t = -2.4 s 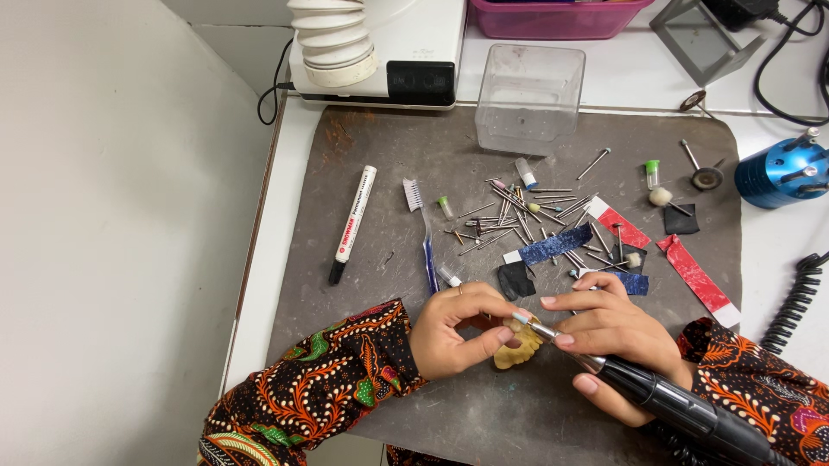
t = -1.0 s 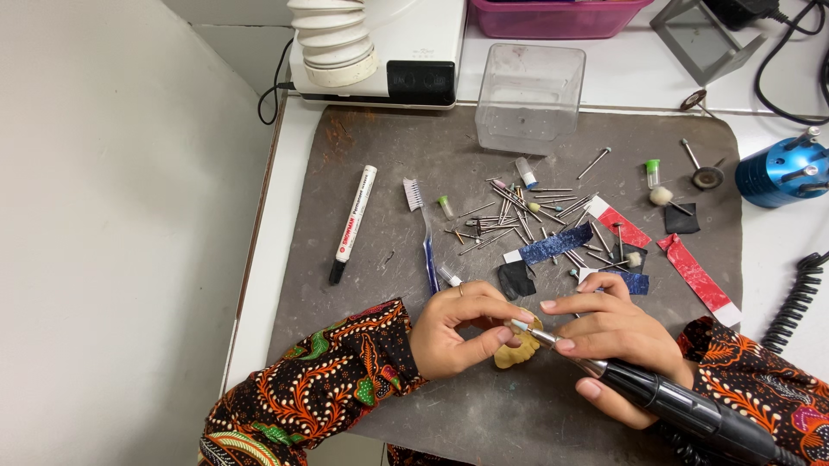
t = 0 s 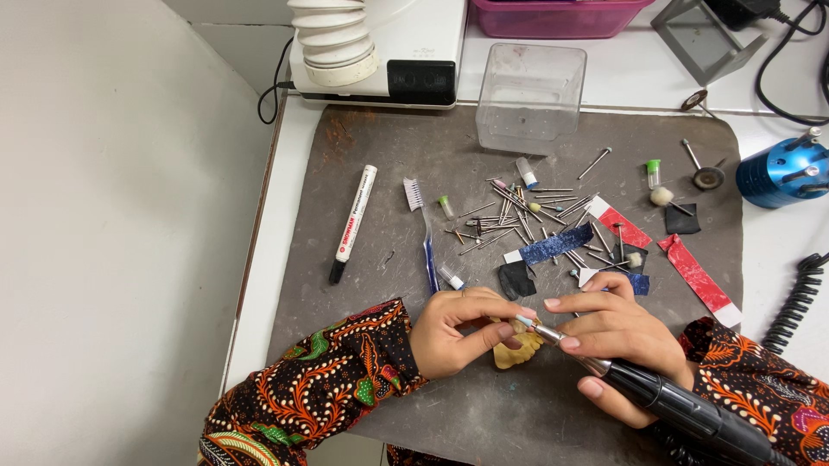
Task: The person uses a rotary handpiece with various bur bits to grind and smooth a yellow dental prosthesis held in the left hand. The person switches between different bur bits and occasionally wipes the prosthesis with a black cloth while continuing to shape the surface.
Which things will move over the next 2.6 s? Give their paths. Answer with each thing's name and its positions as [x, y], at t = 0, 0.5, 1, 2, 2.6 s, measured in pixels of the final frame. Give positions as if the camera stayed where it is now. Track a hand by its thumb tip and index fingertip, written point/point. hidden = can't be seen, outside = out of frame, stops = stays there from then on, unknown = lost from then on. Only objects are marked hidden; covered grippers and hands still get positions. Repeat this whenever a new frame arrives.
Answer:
right hand: [583, 381]/[570, 346] [576, 372]/[573, 335] [569, 376]/[565, 337] [565, 376]/[557, 342] [563, 372]/[556, 339]

